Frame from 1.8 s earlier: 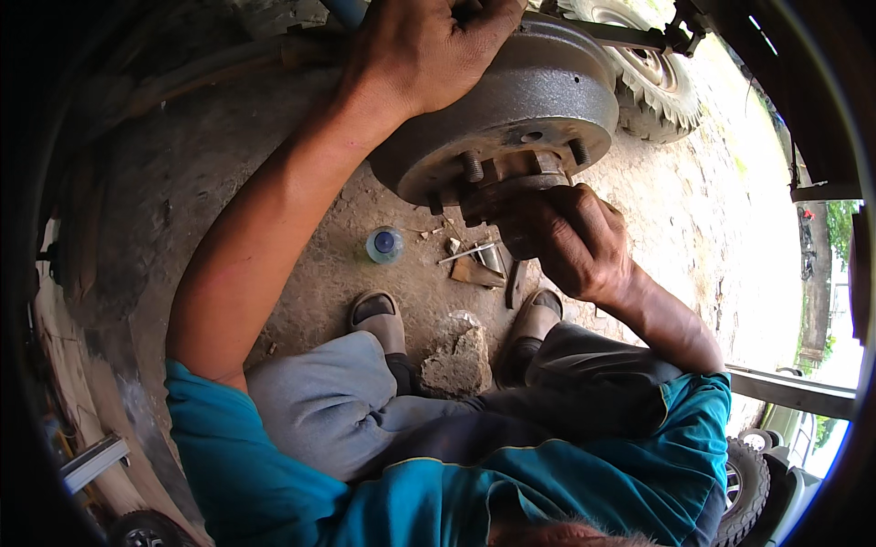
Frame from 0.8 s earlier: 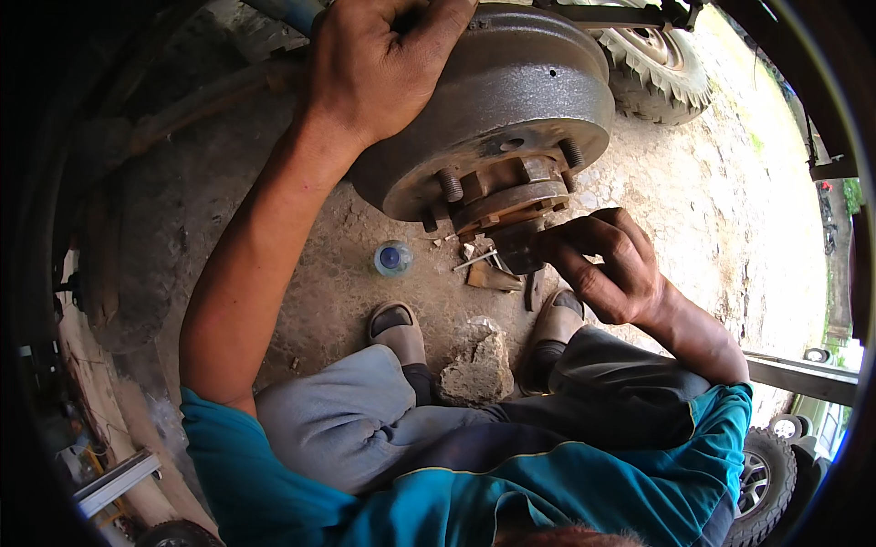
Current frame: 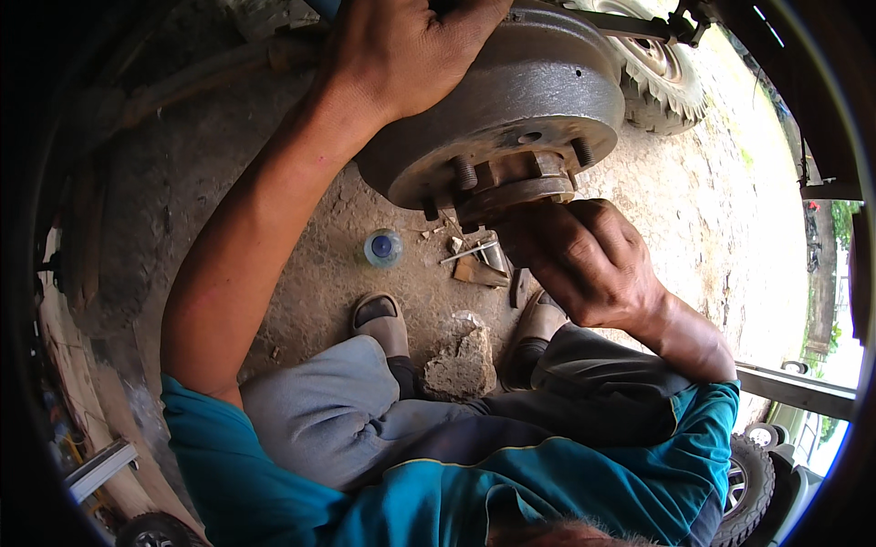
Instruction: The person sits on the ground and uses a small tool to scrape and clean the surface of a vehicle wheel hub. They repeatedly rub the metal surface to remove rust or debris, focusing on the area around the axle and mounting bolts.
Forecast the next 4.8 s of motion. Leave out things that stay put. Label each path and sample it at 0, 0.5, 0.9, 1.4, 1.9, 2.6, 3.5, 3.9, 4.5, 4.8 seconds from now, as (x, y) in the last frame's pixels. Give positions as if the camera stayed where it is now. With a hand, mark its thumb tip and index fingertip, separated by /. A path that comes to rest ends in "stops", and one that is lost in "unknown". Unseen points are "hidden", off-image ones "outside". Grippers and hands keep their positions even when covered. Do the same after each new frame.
right hand: (557, 275)/(526, 235) (558, 263)/(523, 230) (567, 265)/(536, 228) (558, 256)/(547, 224) (547, 254)/(535, 216) (541, 254)/(527, 220) (536, 266)/(515, 227) (541, 265)/(523, 228) (540, 267)/(520, 231) (531, 267)/(512, 233)

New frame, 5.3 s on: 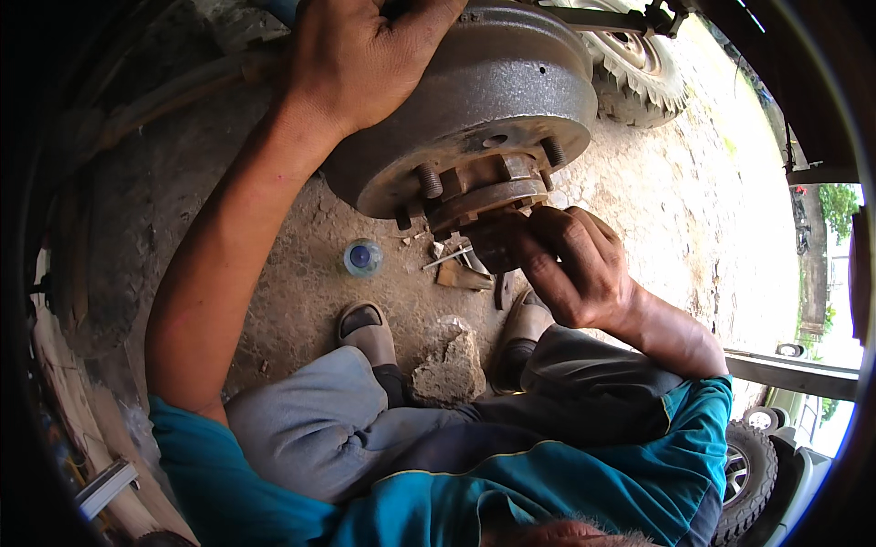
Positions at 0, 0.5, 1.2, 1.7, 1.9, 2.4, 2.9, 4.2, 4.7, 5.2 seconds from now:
left hand: outside/(400, 38) outside/(400, 41) outside/(398, 41) outside/(401, 37) outside/(398, 36) outside/(418, 28) outside/(399, 36) outside/(403, 37) outside/(406, 31) outside/(411, 32)
right hand: (527, 266)/(511, 235) (509, 262)/(491, 231) (512, 258)/(496, 225) (523, 257)/(511, 220) (519, 264)/(503, 233) (525, 260)/(512, 229) (518, 259)/(506, 224) (548, 219)/(518, 192) (547, 233)/(525, 201) (548, 242)/(524, 199)

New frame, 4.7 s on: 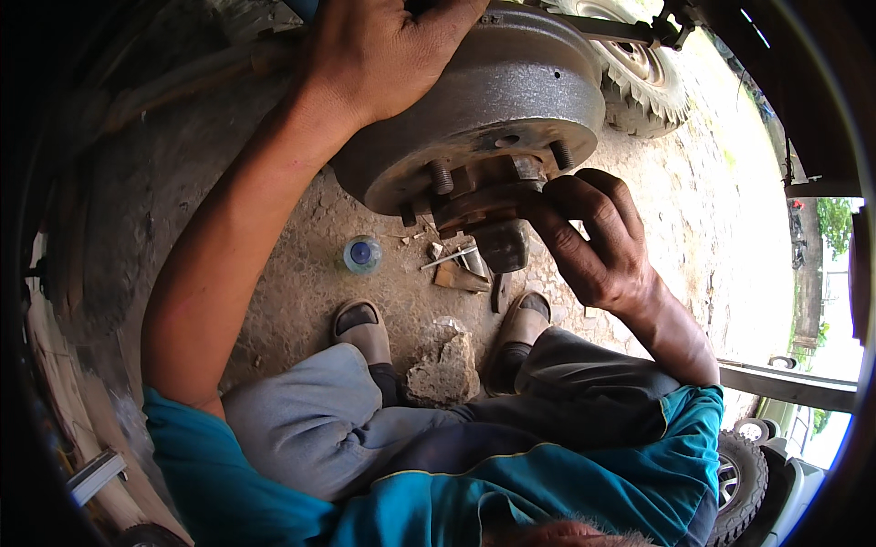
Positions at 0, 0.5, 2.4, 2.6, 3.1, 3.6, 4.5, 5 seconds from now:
right hand: (549, 235)/(529, 202) (550, 244)/(529, 200) (550, 229)/(524, 201) (529, 231)/(517, 207) (540, 215)/(526, 195) (543, 221)/(523, 198) (547, 234)/(525, 203) (549, 239)/(521, 210)

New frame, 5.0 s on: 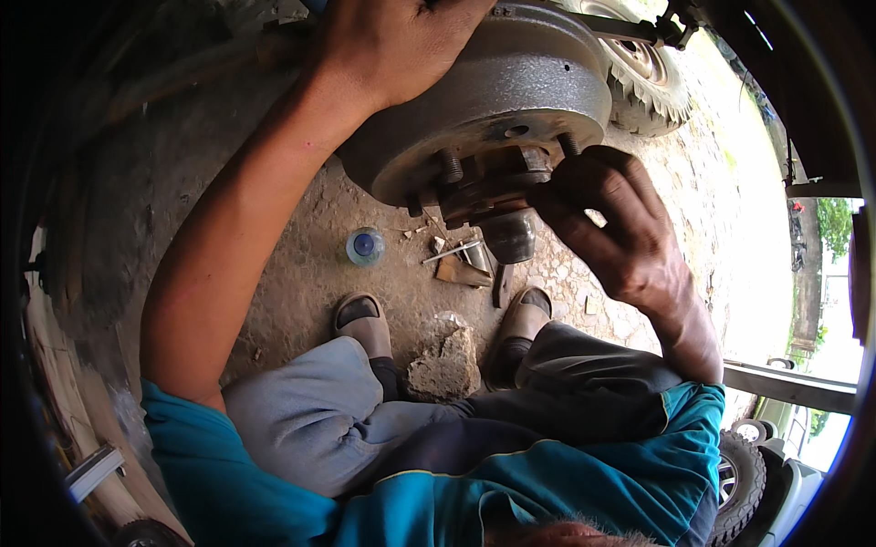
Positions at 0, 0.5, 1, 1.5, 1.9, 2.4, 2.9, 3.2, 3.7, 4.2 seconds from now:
small metal scraper: (531, 190) (555, 179) hidden hidden hidden hidden hidden hidden (533, 165) hidden
right hand: (556, 232)/(529, 202) (569, 201)/(566, 178) (553, 224)/(534, 196) (549, 220)/(532, 189) (546, 217)/(527, 182) (532, 245)/(512, 215) (527, 246)/(507, 216) (514, 242)/(496, 215) (544, 192)/(552, 162) (521, 242)/(509, 212)

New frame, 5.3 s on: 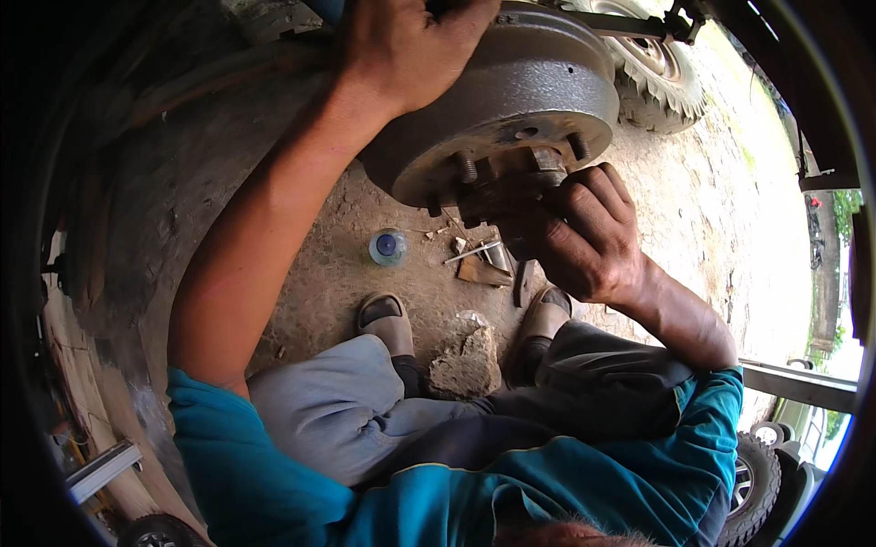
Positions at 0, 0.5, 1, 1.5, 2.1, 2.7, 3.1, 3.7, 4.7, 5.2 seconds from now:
small metal scraper: hidden hidden hidden hidden (563, 212) (547, 203) hidden hidden (543, 204) (533, 200)
left hand: outside/(449, 25) outside/(444, 28) outside/(448, 26) outside/(449, 22) outside/(436, 34) outside/(433, 39) outside/(452, 31) outside/(455, 29) outside outside
right hand: (546, 243)/(524, 214) (542, 252)/(515, 223) (555, 245)/(528, 218) (553, 245)/(527, 213) (574, 224)/(582, 202) (565, 237)/(545, 211) (553, 252)/(524, 218) (541, 258)/(519, 227) (556, 217)/(556, 199) (553, 218)/(551, 198)

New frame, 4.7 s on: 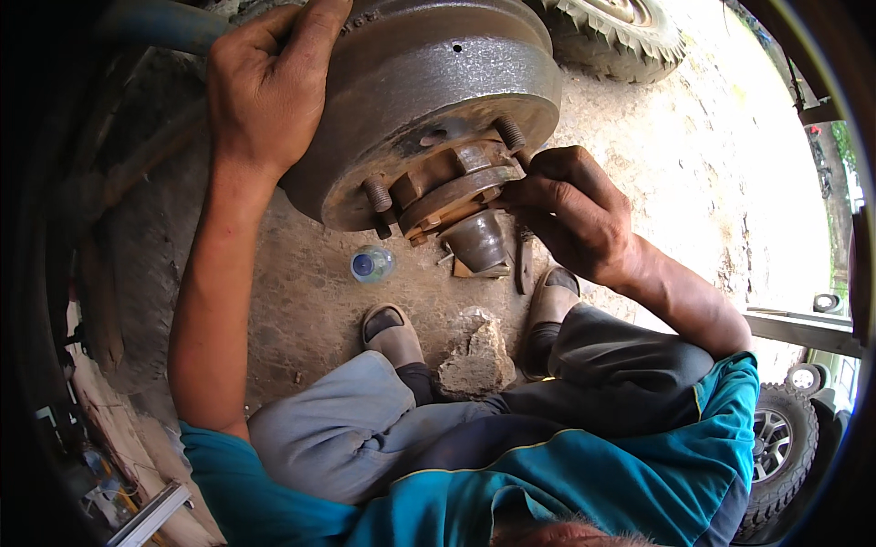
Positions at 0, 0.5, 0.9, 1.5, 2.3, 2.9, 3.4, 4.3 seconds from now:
small metal scraper: (495, 200) (480, 199) (493, 198) (499, 199) (483, 197) (513, 193) (520, 199) (506, 200)
left hand: (315, 4)/outside (300, 9)/(304, 2) (312, 1)/(314, 17) outside/(316, 10) (300, 8)/(303, 1) (294, 11)/(301, 3) outside/(333, 2) outside/(327, 2)
right hand: (516, 209)/(506, 193) (510, 212)/(497, 193) (525, 219)/(506, 197) (525, 227)/(517, 214) (526, 228)/(514, 213) (545, 215)/(540, 196) (541, 212)/(531, 188) (527, 217)/(518, 187)

